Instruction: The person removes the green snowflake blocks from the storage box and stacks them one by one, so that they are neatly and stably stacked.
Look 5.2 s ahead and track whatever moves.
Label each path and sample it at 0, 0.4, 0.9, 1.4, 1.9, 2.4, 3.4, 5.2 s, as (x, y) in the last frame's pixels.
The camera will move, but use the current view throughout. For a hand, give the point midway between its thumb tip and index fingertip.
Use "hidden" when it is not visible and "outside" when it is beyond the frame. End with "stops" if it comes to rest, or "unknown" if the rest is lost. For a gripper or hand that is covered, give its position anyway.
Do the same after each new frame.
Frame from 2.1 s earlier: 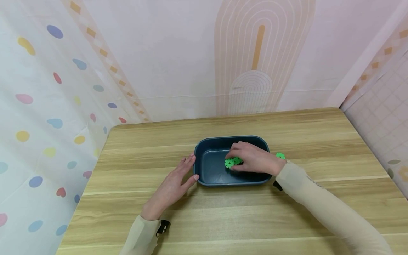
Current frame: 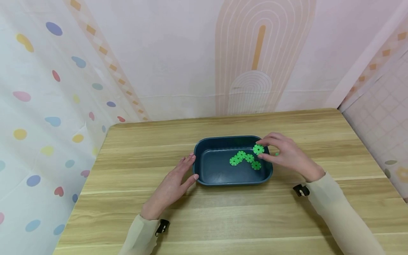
green snowflake block: (258, 149) (264, 149) (272, 149) (278, 150) (280, 153) (280, 155) stops
right hand: (248, 151) (254, 150) (261, 151) (267, 152) (270, 154) stops

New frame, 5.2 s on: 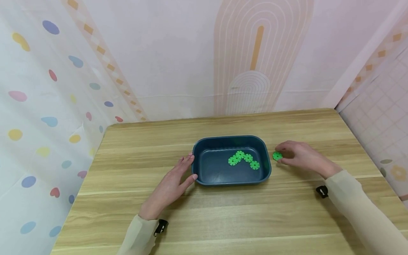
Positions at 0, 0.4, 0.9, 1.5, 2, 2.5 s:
green snowflake block: (240, 154) (240, 154) (240, 154) (240, 154) (237, 157) (231, 159)
right hand: (266, 155) (262, 148) (246, 152) (227, 157) (221, 159) (220, 158)

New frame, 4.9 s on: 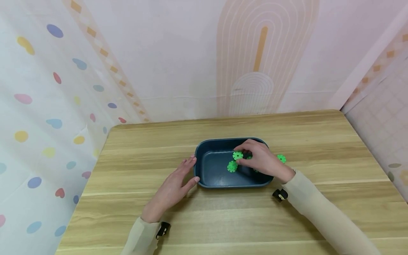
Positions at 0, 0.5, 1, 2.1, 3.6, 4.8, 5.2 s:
green snowflake block: hidden (241, 153) (247, 152) (265, 149) (282, 153) (283, 156) (282, 157)

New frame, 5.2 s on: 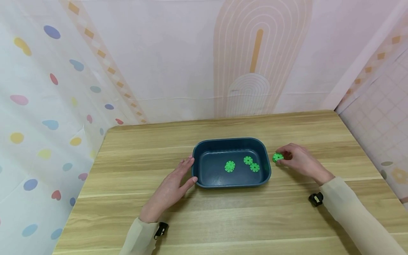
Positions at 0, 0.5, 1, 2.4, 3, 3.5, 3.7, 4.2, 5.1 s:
right hand: (266, 157) (266, 158) (266, 158) (265, 158) (266, 151) (254, 153) (248, 155) (233, 158) (222, 161)

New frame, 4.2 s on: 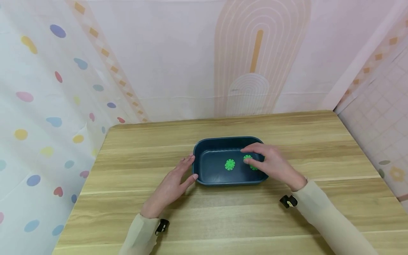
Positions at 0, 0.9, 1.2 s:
right hand: (233, 156) (222, 159) (220, 160)

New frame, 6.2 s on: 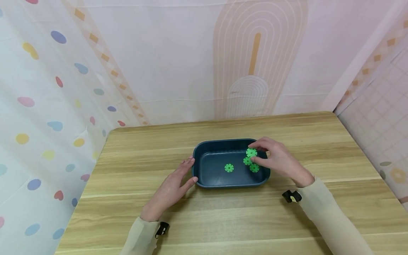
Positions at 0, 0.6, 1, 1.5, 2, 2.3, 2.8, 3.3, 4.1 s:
green snowflake block: (251, 152) (260, 152) (265, 151) (271, 151) (275, 152) (277, 153) (278, 154) (278, 155) (276, 157)
right hand: (240, 153) (249, 151) (254, 151) (260, 150) (264, 152) (265, 154) (268, 154) (267, 156) (266, 158)

